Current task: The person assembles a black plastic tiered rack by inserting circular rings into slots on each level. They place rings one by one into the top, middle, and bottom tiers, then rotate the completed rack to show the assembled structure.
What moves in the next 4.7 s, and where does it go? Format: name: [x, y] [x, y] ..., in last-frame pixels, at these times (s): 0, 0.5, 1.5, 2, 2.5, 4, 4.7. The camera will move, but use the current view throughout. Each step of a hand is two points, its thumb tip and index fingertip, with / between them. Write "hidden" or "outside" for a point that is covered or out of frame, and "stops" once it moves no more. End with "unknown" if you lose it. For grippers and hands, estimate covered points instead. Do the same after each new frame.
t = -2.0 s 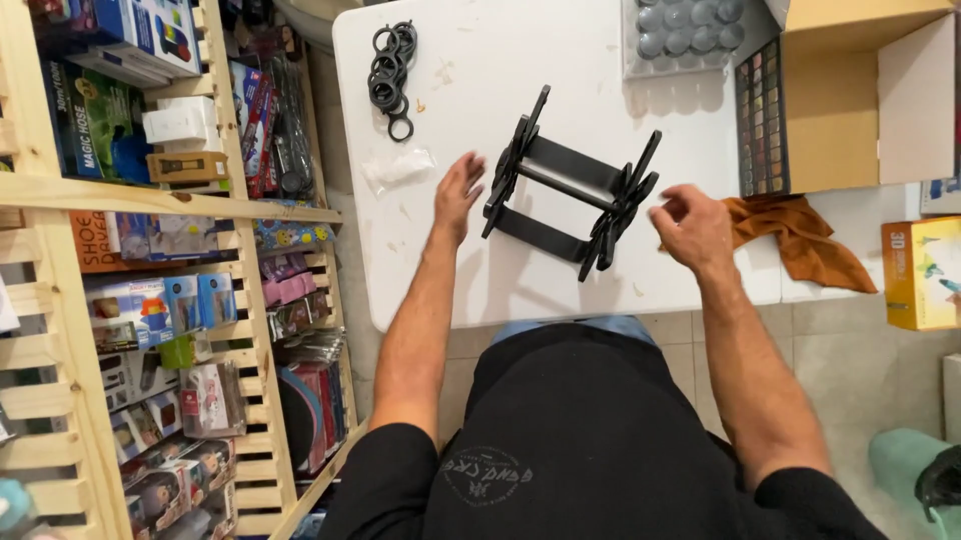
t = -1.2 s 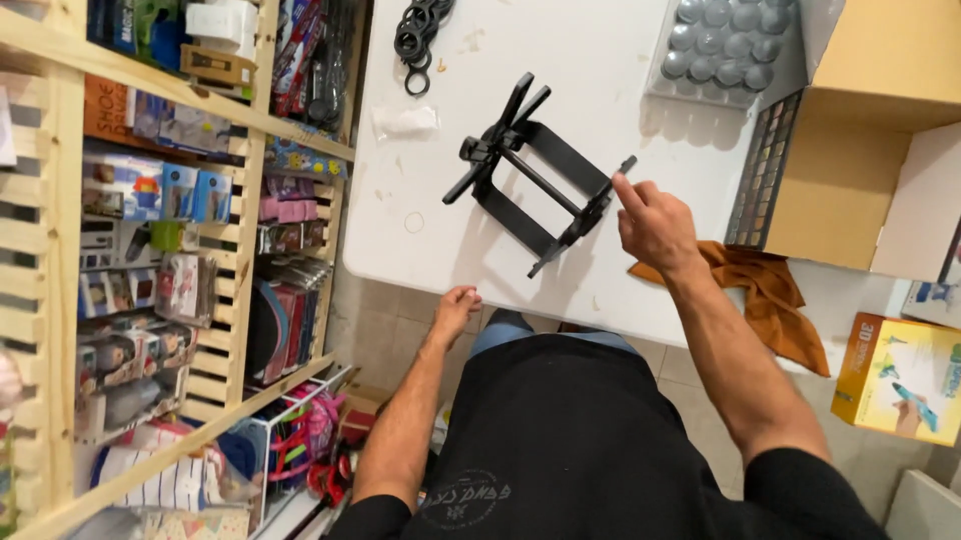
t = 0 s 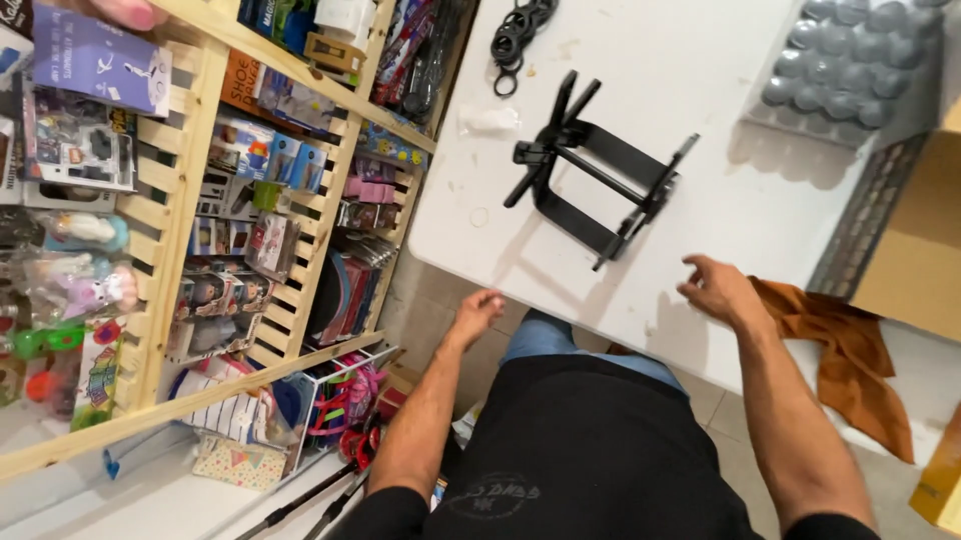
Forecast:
black plastic rotating rack frame: [598, 177] [598, 177] [598, 177] [598, 177] [586, 176] [574, 175] [570, 174]
black three-ring holder: hidden hidden [481, 13] [545, 230] [587, 186] [628, 150] [611, 136]
left hand: [500, 300]/[501, 294] [487, 100]/[486, 92] [459, 81]/[453, 82] [505, 245]/[505, 231] [527, 153]/[536, 119] [545, 85]/[563, 75] [536, 120]/[555, 83]
right hand: [680, 289]/[683, 262] [633, 361]/[649, 353] [606, 329]/[620, 316] [547, 249]/[548, 200] [562, 201]/[586, 167] [604, 154]/[621, 116] [590, 143]/[602, 115]

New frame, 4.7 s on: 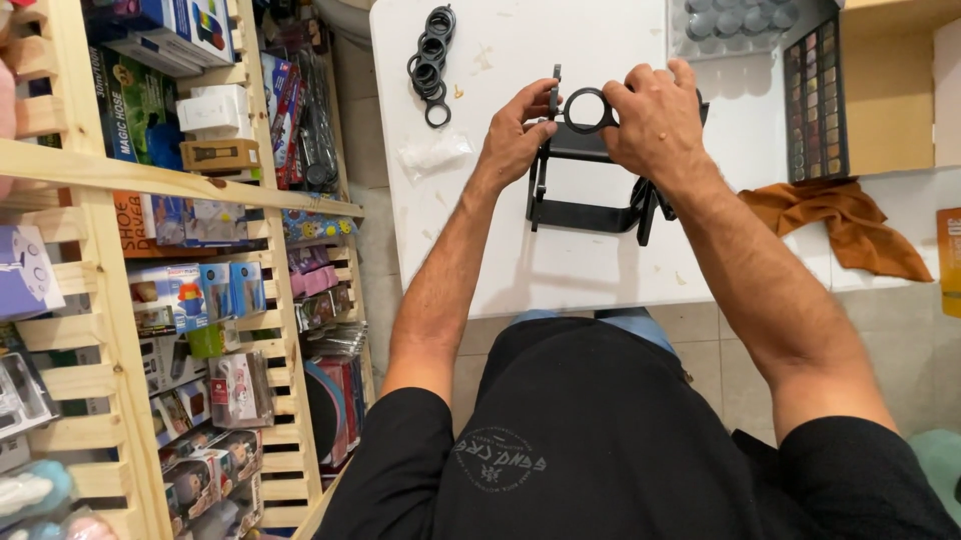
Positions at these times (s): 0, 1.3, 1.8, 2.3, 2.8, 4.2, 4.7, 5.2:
black three-ring holder: [628, 112] [623, 115] [619, 118] [619, 122] [611, 123] [606, 72] stops
left hand: [551, 126]/[558, 83] [605, 146]/[589, 64] [629, 122]/[645, 103] [627, 104]/[627, 117] [649, 171]/[640, 107] [515, 74]/[512, 50] [455, 88]/[428, 65] [452, 83]/[419, 51]
right hand: [608, 128]/[609, 97] [674, 96]/[675, 50] [685, 144]/[692, 108] [689, 140]/[697, 102] [675, 143]/[696, 95] [696, 179]/[707, 158] [704, 200]/[710, 183] [698, 188]/[705, 171]

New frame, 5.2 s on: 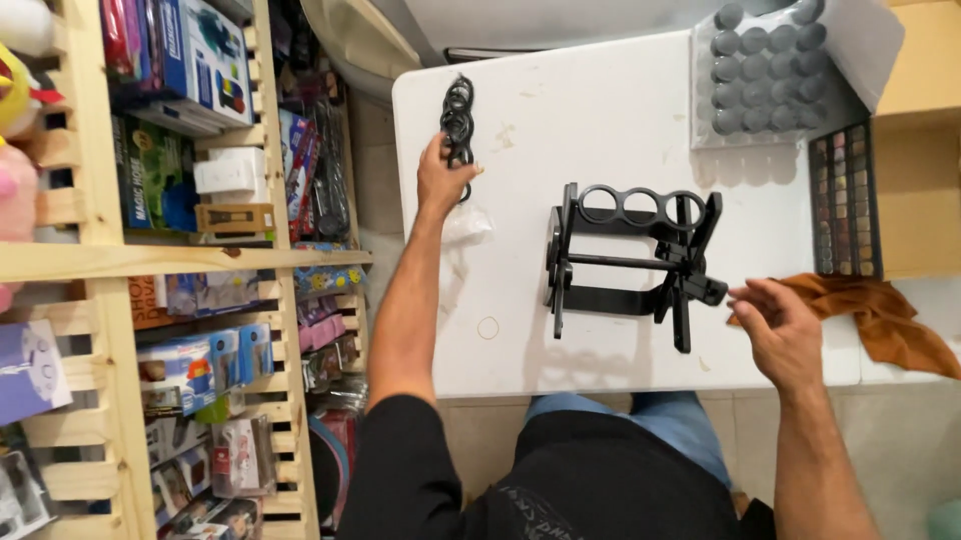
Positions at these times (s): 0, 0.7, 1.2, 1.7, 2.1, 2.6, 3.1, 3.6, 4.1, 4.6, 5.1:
black plastic rotating rack frame: [623, 262] [624, 257] [633, 228] [640, 233] [646, 233] [632, 243] [632, 240] [636, 252] [640, 266] [637, 265] [663, 287]
black three-ring holder: [453, 132] [481, 252] [630, 255] [630, 245] [636, 223] [621, 228] [624, 227] [627, 239] [633, 255] [626, 252] [643, 275]
left hand: [477, 168]/[445, 134] [454, 256]/[446, 239] [598, 257]/[598, 236] [579, 245]/[568, 224] [597, 263]/[589, 226] [577, 274]/[575, 237] [581, 268]/[570, 235] [586, 283]/[575, 253] [591, 296]/[578, 266] [580, 296]/[574, 266] [656, 320]/[652, 266]
right hand: [738, 303]/[745, 283] [684, 305]/[700, 257] [708, 259]/[730, 201] [671, 270]/[674, 245] [676, 227]/[665, 222] [638, 227]/[623, 222] [638, 224]/[627, 222] [637, 237]/[630, 236] [637, 255]/[639, 250] [627, 254]/[626, 249] [773, 240]/[775, 225]

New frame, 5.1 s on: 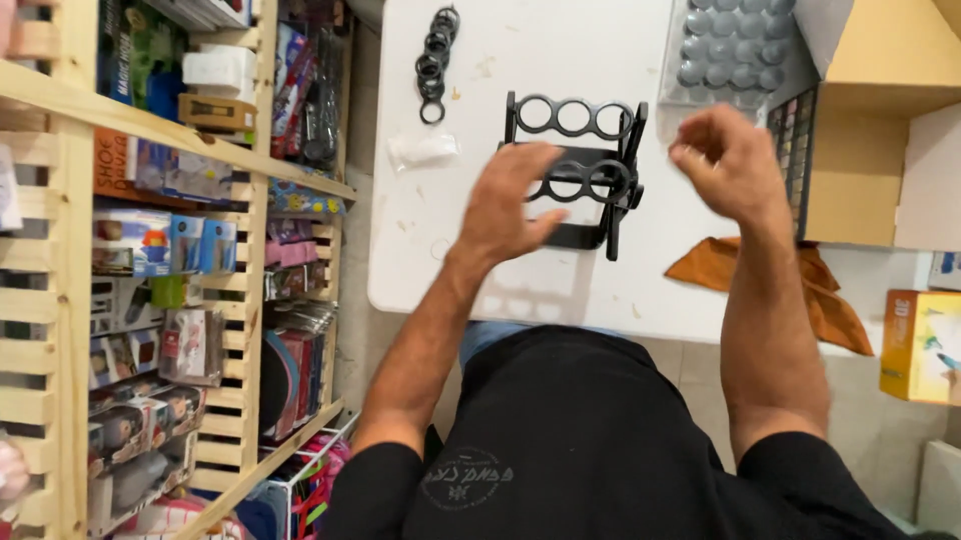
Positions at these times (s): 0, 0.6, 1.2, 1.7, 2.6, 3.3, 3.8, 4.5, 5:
black three-ring holder: [566, 181] [567, 182] [565, 182] [566, 181] [566, 115] stops
black three-ring holder: hidden hidden hidden hidden hidden hidden [437, 45] [448, 60] [546, 242]
left hand: [563, 213]/[561, 151] [606, 214]/[625, 180] [608, 215]/[627, 173] [613, 214]/[626, 173] [478, 196]/[487, 178] [456, 208]/[459, 197] [444, 87]/[426, 60] [428, 115]/[425, 109] [547, 333]/[541, 301]
right hand: [678, 150]/[683, 137] [629, 201]/[633, 171] [623, 203]/[629, 172] [623, 203]/[627, 172] [624, 183]/[626, 167] [657, 159]/[649, 164] [666, 230]/[665, 227] [697, 191]/[699, 187] [580, 243]/[574, 209]

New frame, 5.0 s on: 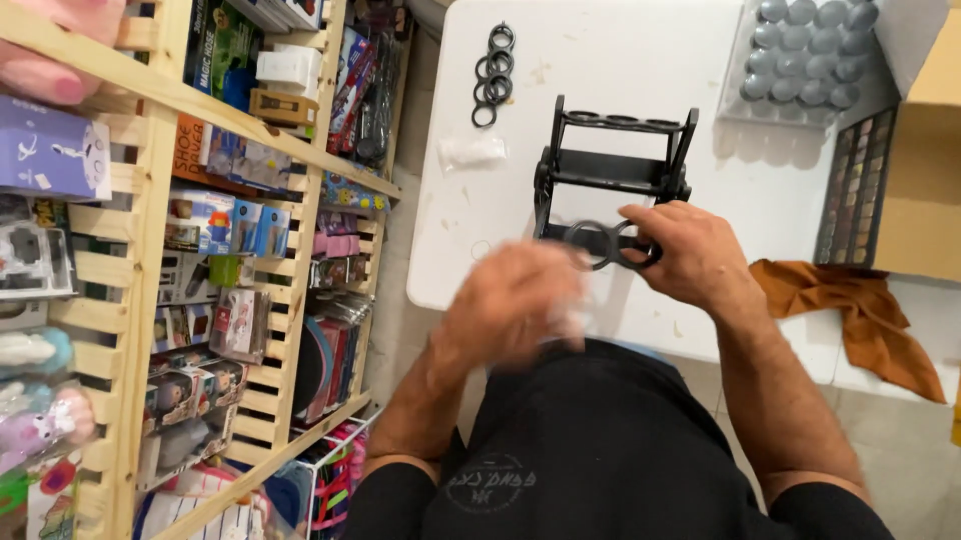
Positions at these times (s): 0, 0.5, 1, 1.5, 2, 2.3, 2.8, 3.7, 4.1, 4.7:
black three-ring holder: [595, 245] [662, 238] [622, 186] [618, 188] [611, 183] [612, 182] [614, 189] [612, 187] [610, 186] [640, 126]
left hand: [593, 331]/[588, 300] [599, 389]/[599, 372] [542, 207]/[532, 150] [558, 197]/[555, 154] [553, 203]/[547, 150] [552, 205]/[548, 149] [644, 237]/[665, 164] [648, 218]/[661, 167] [644, 217]/[663, 161] [580, 200]/[547, 153]
right hand: [628, 250]/[625, 215] [629, 265]/[655, 216] [600, 206]/[630, 176] [596, 206]/[621, 174] [592, 210]/[609, 167] [595, 212]/[607, 167] [680, 225]/[694, 172] [676, 203]/[683, 172] [672, 205]/[679, 171] [670, 212]/[685, 207]

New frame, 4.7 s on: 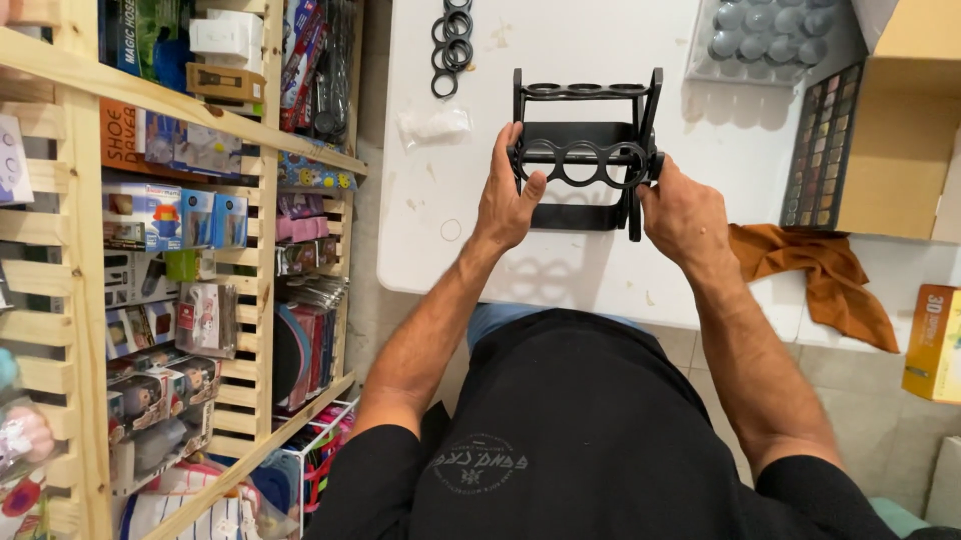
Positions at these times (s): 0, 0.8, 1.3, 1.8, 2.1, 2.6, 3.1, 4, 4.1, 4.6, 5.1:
black three-ring holder: hidden hidden hidden [459, 45] [433, 50] [523, 218] [563, 237] [595, 153] [594, 154] [587, 150] [586, 148]
left hand: [544, 176]/[508, 125] [506, 180]/[501, 149] [483, 103]/[478, 94] [463, 82]/[463, 78] [431, 60]/[434, 63] [480, 210]/[488, 210] [507, 213]/[522, 215] [534, 166]/[531, 120] [530, 165]/[529, 121] [525, 163]/[524, 120] [521, 168]/[524, 118]
right hand: [639, 183]/[653, 177] [666, 106]/[660, 103] [713, 165]/[717, 150] [693, 220]/[703, 204] [718, 208]/[730, 190] [652, 224]/[659, 165] [571, 237]/[564, 177] [572, 177]/[588, 146] [575, 176]/[592, 149] [567, 173]/[577, 142] [565, 184]/[567, 132]

